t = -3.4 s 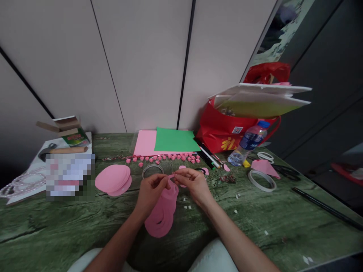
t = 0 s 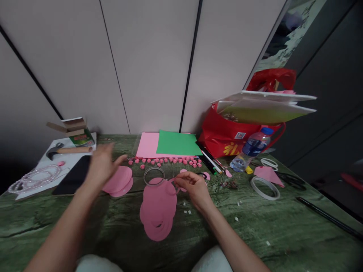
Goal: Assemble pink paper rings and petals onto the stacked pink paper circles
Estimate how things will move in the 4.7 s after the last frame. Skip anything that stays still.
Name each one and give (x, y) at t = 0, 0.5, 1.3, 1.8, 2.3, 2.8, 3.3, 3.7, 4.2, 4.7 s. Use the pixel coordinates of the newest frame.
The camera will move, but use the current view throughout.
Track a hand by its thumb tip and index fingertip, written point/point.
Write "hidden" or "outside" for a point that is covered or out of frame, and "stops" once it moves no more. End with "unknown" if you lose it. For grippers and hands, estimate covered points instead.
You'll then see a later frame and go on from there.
left hand: (129, 155)/(124, 154) (172, 176)/(172, 178) (173, 180)/(176, 189) (172, 179)/(175, 188) (174, 180)/(176, 188) (172, 177)/(174, 185) (174, 178)/(176, 185) (176, 180)/(178, 187) (176, 180)/(177, 188) (174, 179)/(175, 185)

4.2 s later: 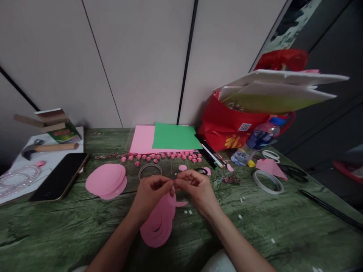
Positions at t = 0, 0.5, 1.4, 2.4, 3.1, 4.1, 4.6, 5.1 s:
pink paper spiral strip: (174, 191) (172, 184) (173, 187) (174, 190) (165, 186) (177, 180) (176, 185) (176, 183)
left hand: (174, 182)/(176, 190) (172, 181)/(174, 187) (174, 182)/(177, 188) (175, 182)/(180, 192) (167, 175)/(168, 180) (179, 189)/(177, 176) (180, 193)/(177, 188) (178, 185)/(174, 186)
right hand: (177, 182)/(178, 179) (178, 181)/(177, 177) (177, 182)/(175, 178) (175, 186)/(179, 183) (169, 195)/(171, 182) (178, 180)/(184, 169) (175, 185)/(181, 169) (179, 179)/(181, 172)

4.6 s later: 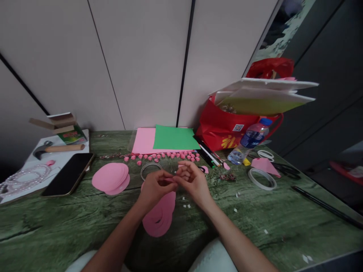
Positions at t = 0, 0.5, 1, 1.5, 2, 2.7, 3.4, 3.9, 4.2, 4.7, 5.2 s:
pink paper spiral strip: (175, 179) (175, 177) (166, 180) (171, 178) (171, 177) (173, 175) stops
left hand: (179, 186)/(176, 182) (177, 179)/(173, 180) (169, 171)/(167, 175) (173, 173)/(170, 177) (171, 172)/(170, 171) (173, 174)/(175, 171) (173, 174)/(175, 173) (174, 177)/(178, 175) (175, 178)/(178, 175) (174, 178)/(173, 164) (176, 176)/(178, 174)
right hand: (174, 179)/(180, 165) (177, 173)/(179, 167) (166, 185)/(165, 184) (170, 181)/(166, 183) (174, 176)/(175, 179) (174, 175)/(173, 174) (178, 176)/(174, 175) (179, 177)/(175, 177) (178, 177)/(176, 179) stops

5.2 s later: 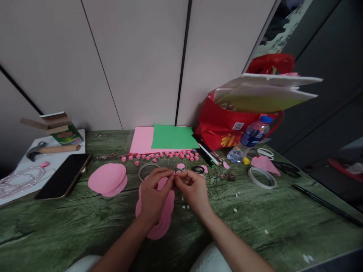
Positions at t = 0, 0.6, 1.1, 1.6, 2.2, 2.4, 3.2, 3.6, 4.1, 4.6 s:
pink paper spiral strip: (174, 175) (173, 175) (173, 176) (172, 176) (173, 176) (175, 176) (175, 177) (149, 163) (147, 163) (144, 163)
small black-handled scissors: (195, 171) (195, 171) (195, 171) (195, 171) (195, 171) (195, 171) (195, 171) (195, 171) (187, 176) (188, 178)
left hand: (174, 178)/(176, 175) (173, 179)/(175, 171) (173, 179)/(174, 170) (172, 180)/(175, 171) (174, 181)/(177, 169) (175, 182)/(179, 170) (174, 182)/(179, 178) (150, 166)/(153, 162) (150, 172)/(153, 173) (147, 163)/(147, 160)
right hand: (173, 178)/(175, 181) (175, 178)/(177, 181) (175, 179)/(177, 182) (174, 181)/(176, 184) (174, 179)/(177, 183) (175, 177)/(179, 182) (174, 182)/(175, 182) (180, 179)/(173, 173) (192, 179)/(182, 172) (200, 178)/(191, 174)

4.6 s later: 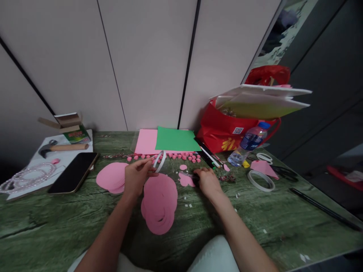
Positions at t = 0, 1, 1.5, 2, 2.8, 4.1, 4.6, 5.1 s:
pink paper spiral strip: (151, 161) (160, 163) (160, 161) (161, 164) hidden hidden hidden (173, 172)
thin roll of tape: (159, 162) (168, 167) (167, 166) (168, 168) (163, 172) (158, 170) (160, 180) hidden
small black-handled scissors: (192, 176) (186, 176) (185, 176) (187, 173) (194, 165) (192, 174) (193, 178) hidden
left hand: (154, 161)/(154, 159) (163, 165)/(162, 163) (161, 165)/(161, 162) (162, 167)/(163, 165) (153, 167)/(158, 168) (149, 168)/(152, 166) (160, 173)/(163, 173) (173, 173)/(175, 171)
right hand: (202, 178)/(194, 174) (183, 181)/(179, 166) (181, 182)/(179, 172) (193, 175)/(184, 164) (199, 173)/(192, 161) (196, 177)/(192, 171) (203, 179)/(194, 180) (188, 177)/(187, 177)

